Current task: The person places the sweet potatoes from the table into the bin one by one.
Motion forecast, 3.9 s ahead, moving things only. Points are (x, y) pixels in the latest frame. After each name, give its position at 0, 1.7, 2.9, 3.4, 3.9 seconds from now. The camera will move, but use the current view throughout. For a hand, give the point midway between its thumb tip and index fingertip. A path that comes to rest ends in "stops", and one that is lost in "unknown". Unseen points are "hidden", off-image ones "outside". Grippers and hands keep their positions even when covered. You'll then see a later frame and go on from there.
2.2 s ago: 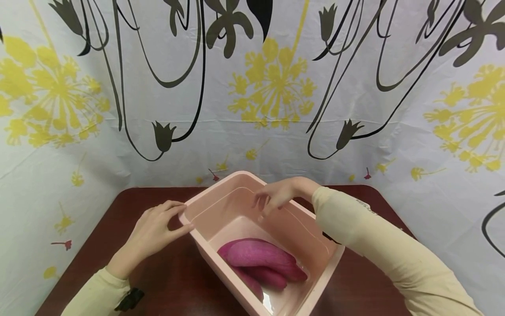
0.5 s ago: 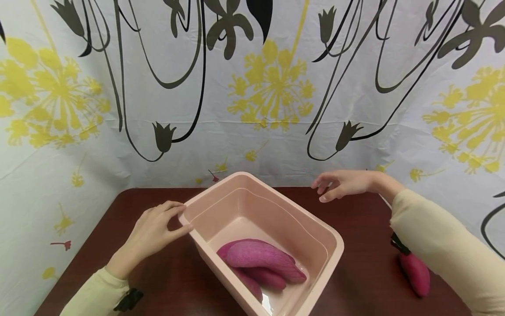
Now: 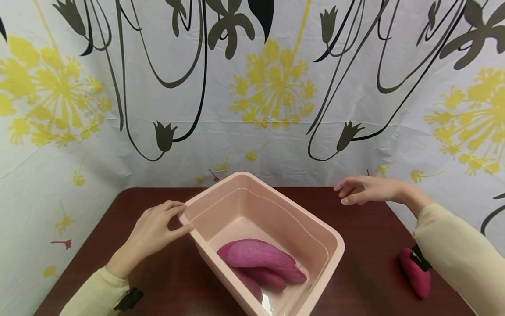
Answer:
small magenta sweet potato: (416, 272) (416, 272) hidden (408, 272) (400, 269)
right hand: (344, 197) (396, 231) unknown

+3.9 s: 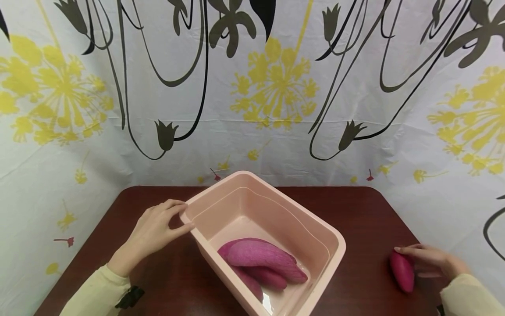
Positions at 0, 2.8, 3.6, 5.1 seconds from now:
small magenta sweet potato: (402, 269) (386, 248) (390, 229) (363, 197)
right hand: (405, 253) (376, 236) (378, 220) (349, 190)

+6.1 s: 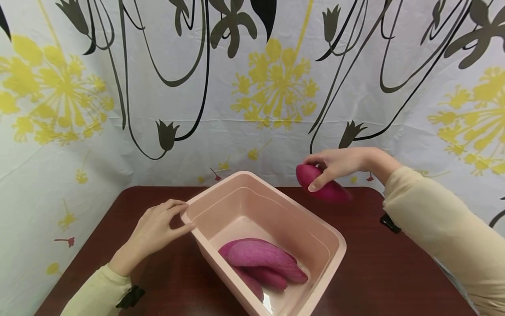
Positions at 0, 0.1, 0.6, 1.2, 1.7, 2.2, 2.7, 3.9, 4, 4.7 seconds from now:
small magenta sweet potato: (322, 183) (318, 183) (297, 188) (273, 200) (260, 215) (255, 233) (251, 245) (244, 261) (242, 269) (246, 274)
right hand: (308, 179) (304, 179) (282, 185) (259, 200) (248, 217) (243, 237) (241, 251) (234, 255) (234, 255) (245, 235)

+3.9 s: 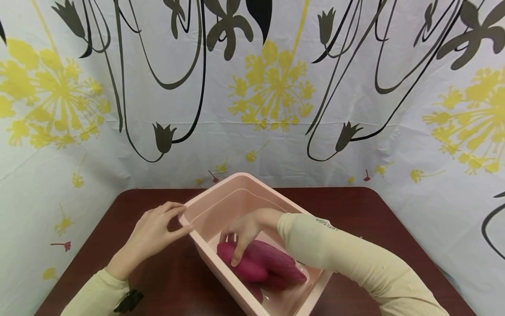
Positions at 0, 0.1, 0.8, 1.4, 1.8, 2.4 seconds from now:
small magenta sweet potato: (242, 262) (241, 271) (245, 276) stops
right hand: (233, 257) (233, 257) (243, 237) (265, 209) (292, 195) (320, 194)

